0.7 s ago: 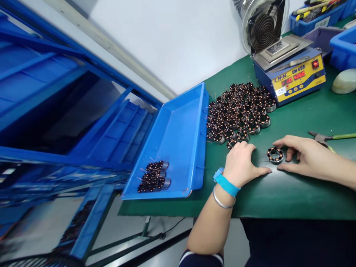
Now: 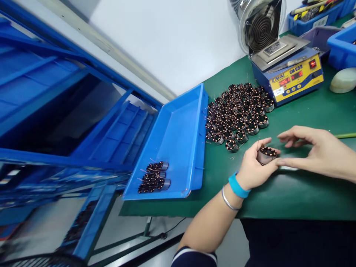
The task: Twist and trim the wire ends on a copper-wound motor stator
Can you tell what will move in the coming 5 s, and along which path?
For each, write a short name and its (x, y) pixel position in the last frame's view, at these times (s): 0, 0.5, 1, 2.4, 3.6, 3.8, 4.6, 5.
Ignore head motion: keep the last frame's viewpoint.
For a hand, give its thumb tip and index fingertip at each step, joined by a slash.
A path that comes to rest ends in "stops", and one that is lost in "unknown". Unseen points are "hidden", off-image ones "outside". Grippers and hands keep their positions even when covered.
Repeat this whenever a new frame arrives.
copper-wound motor stator: (267, 155) (274, 168) (275, 173) (263, 178) (258, 183) (259, 177) stops
left hand: (292, 168)/(274, 143) (290, 186)/(283, 166) (290, 196)/(285, 177) (289, 161)/(276, 165) (294, 163)/(276, 166) (291, 168)/(277, 170) (295, 166)/(276, 170) (292, 164)/(275, 168)
right hand: (273, 164)/(275, 148) (276, 154)/(279, 159) (278, 158)/(283, 164) (288, 160)/(277, 164) (288, 162)/(278, 165) (280, 160)/(285, 168) (278, 159)/(287, 172) (284, 160)/(279, 165)

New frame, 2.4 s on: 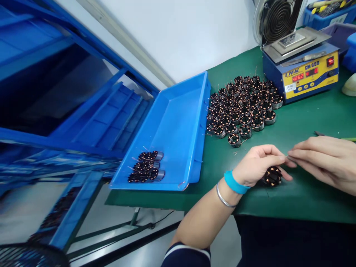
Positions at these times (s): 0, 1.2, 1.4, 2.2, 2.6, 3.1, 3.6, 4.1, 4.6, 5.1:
copper-wound motor stator: (272, 176) (265, 180) (265, 175) (265, 174) (264, 174) (265, 175) (264, 174) (267, 176) (264, 171) (266, 167)
left hand: (303, 160)/(282, 163) (306, 163)/(282, 164) (299, 168)/(282, 168) (305, 166)/(282, 169) (303, 163)/(282, 166) (307, 158)/(279, 163) (303, 165)/(282, 167) (308, 160)/(281, 165) (293, 157)/(275, 161) (290, 159)/(279, 165)
right hand: (297, 159)/(285, 162) (298, 161)/(287, 164) (289, 159)/(290, 168) (288, 157)/(292, 172) (292, 158)/(286, 164) (294, 157)/(286, 162) (288, 157)/(294, 167) (292, 161)/(282, 162) (308, 139)/(302, 139) (291, 153)/(285, 155)

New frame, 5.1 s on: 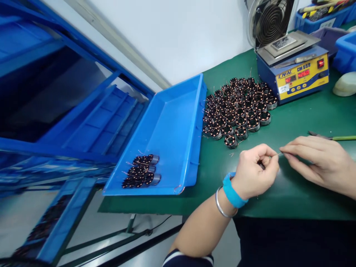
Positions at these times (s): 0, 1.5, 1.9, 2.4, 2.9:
copper-wound motor stator: (262, 168) (266, 176) (266, 181) stops
left hand: (285, 159)/(275, 165) (276, 142)/(272, 152) (307, 164)/(279, 162) (302, 162)/(278, 163) (304, 165)/(278, 166)
right hand: (287, 153)/(281, 155) (277, 166)/(275, 172) (278, 161)/(284, 165) (286, 158)/(286, 166) (286, 161)/(281, 166)

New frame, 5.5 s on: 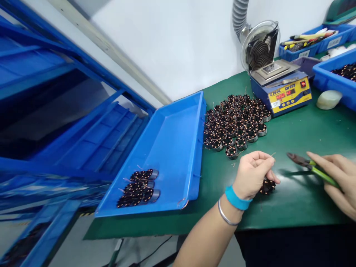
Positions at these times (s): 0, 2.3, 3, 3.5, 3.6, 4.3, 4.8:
copper-wound motor stator: (266, 186) (273, 197) (275, 198) (272, 197) (274, 196) (275, 193) (276, 193)
left hand: (285, 157)/(271, 164) (305, 174)/(281, 177) (319, 183)/(287, 182) (299, 164)/(281, 172) (283, 153)/(280, 165) (264, 145)/(274, 160) (259, 146)/(272, 161)

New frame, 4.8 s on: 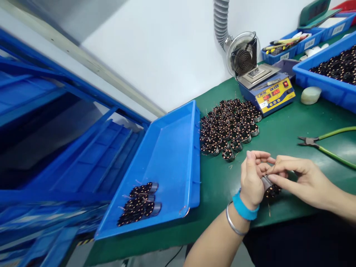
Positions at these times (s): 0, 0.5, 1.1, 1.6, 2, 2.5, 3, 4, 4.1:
copper-wound motor stator: (271, 188) (272, 191) (269, 188) (271, 195) (270, 196) (271, 197) (269, 199) (274, 197) (273, 198)
left hand: (249, 145)/(266, 158) (253, 141)/(273, 164) (248, 138)/(272, 162) (291, 160)/(276, 168) (295, 165)/(277, 171) (298, 169)/(279, 173) (297, 173)/(281, 178) (304, 171)/(282, 177) (300, 170)/(280, 176)
right hand: (266, 175)/(270, 185) (280, 156)/(281, 168) (278, 162)/(275, 155) (277, 161)/(281, 169) (279, 163)/(284, 173) (280, 165)/(283, 174) (288, 168)/(286, 175) (284, 171)/(286, 184) (284, 170)/(287, 181)

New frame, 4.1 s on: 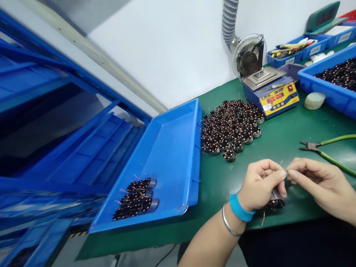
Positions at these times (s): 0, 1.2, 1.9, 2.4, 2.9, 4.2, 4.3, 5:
copper-wound motor stator: (274, 200) (272, 193) (273, 193) (275, 203) (274, 195) (282, 175) (282, 172) (280, 179)
left hand: (303, 174)/(282, 178) (309, 182)/(287, 187) (301, 189)/(286, 189) (315, 184)/(289, 188) (292, 161)/(276, 171) (315, 211)/(292, 163) (315, 206)/(290, 165) (321, 200)/(290, 181)
right hand: (287, 173)/(288, 185) (301, 182)/(291, 184) (296, 181)/(293, 187) (309, 182)/(293, 186) (305, 173)/(306, 178) (282, 185)/(278, 179) (282, 182)/(281, 172) (287, 176)/(298, 189)

